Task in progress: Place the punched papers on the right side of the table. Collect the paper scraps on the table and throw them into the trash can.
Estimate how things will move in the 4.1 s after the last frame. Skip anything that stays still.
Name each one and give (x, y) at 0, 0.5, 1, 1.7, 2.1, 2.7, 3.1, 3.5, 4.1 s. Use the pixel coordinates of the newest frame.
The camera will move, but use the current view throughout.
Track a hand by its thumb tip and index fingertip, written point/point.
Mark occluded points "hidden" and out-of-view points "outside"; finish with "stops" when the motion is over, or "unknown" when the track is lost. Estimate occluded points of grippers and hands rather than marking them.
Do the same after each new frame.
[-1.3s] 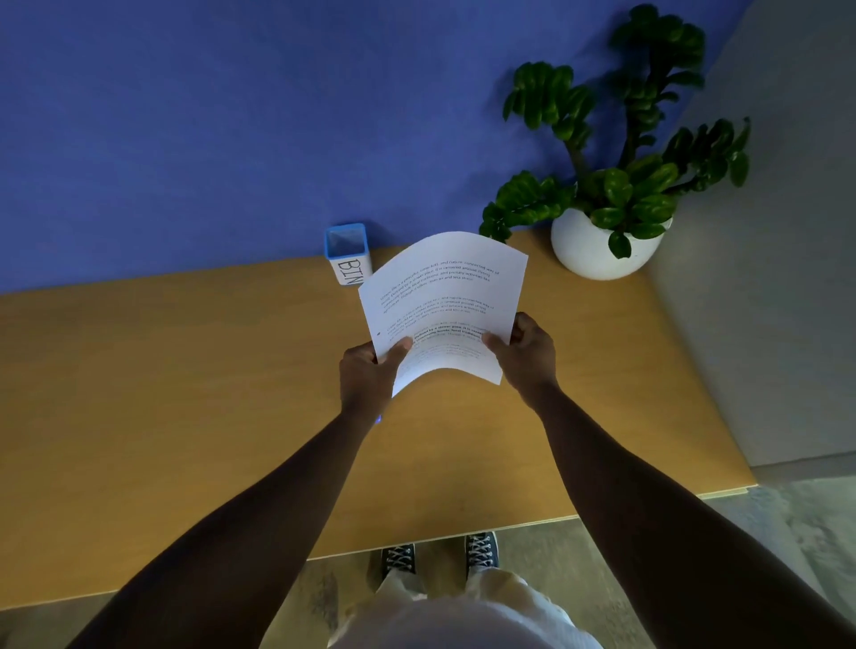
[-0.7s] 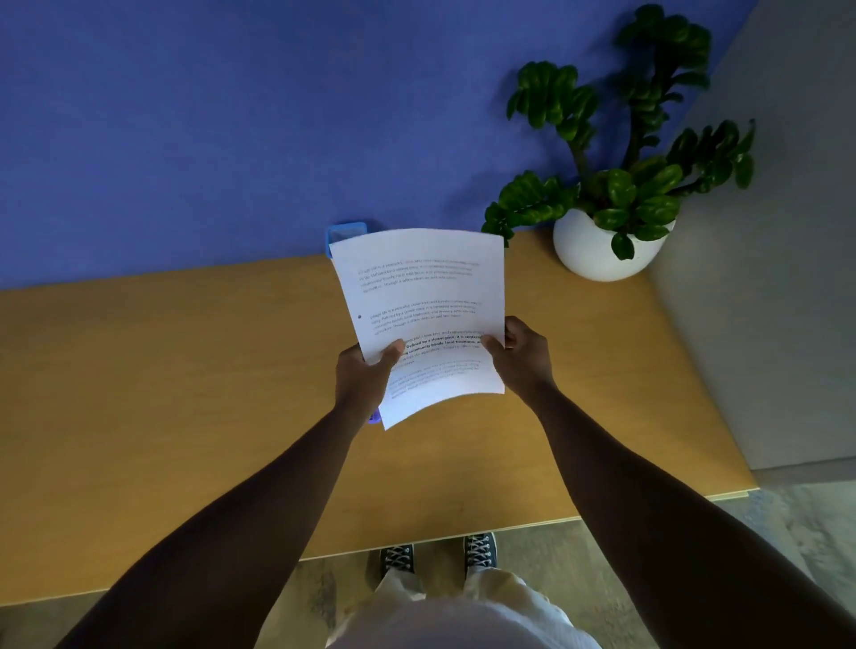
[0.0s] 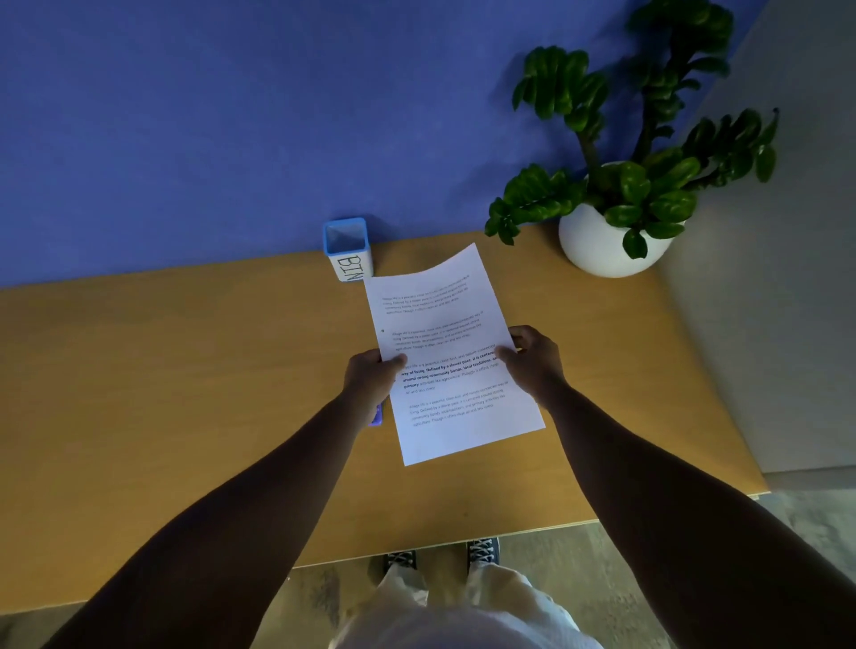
punched white printed papers: (449, 356) (484, 336) (506, 304) (506, 300) stops
purple hole punch: (377, 415) (377, 415) (377, 415) (377, 415) (377, 415) (377, 415) (377, 415) (367, 397) (363, 394)
left hand: (401, 355)/(403, 357) (439, 333)/(435, 333) (456, 300)/(458, 298) (454, 296)/(455, 292) (441, 297)/(442, 295) (373, 325)/(373, 323) (346, 364)/(343, 370) (349, 374)/(350, 393) (344, 376)/(346, 392)
right hand: (501, 345)/(503, 334) (545, 331)/(537, 322) (564, 293)/(560, 285) (578, 294)/(569, 288) (543, 294)/(548, 287) (453, 342)/(459, 321) (417, 378)/(424, 355) (410, 394)/(421, 363) (409, 393)/(422, 363)

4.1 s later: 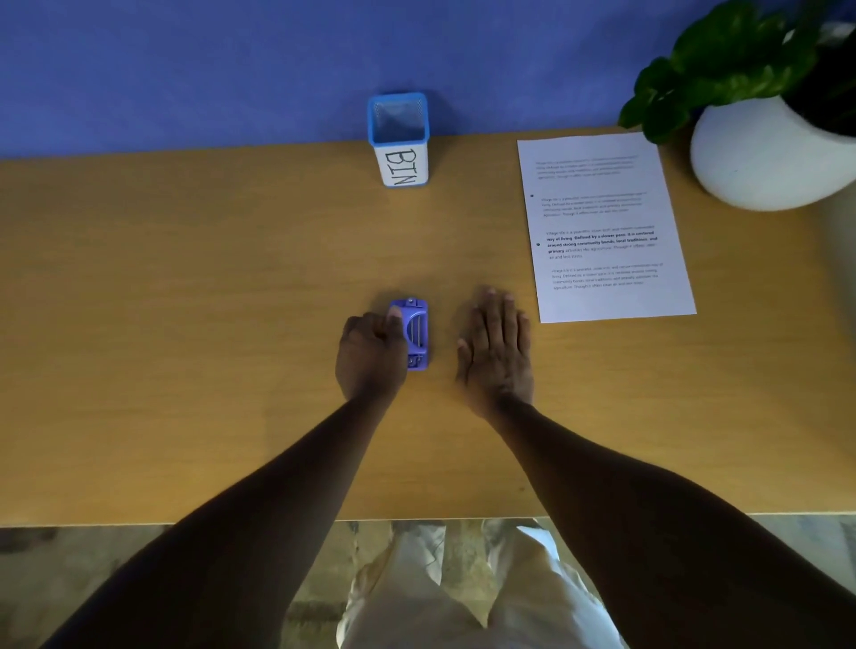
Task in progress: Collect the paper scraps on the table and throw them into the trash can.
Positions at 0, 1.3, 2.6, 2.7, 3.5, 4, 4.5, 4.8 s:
purple hole punch: (409, 335) (264, 335) (259, 330) stops
left hand: (389, 311)/(389, 331) (238, 312)/(244, 328) (417, 374)/(409, 347) (418, 381)/(410, 350) (421, 367)/(415, 361) (406, 339)/(404, 341) (378, 218)/(383, 219) (373, 116)/(372, 121)
right hand: (465, 339)/(484, 303) (465, 339)/(484, 305) (416, 312)/(416, 308) (417, 310)/(416, 310) (429, 311)/(426, 297) (431, 308)/(425, 307) (413, 196)/(409, 197) (421, 119)/(410, 119)

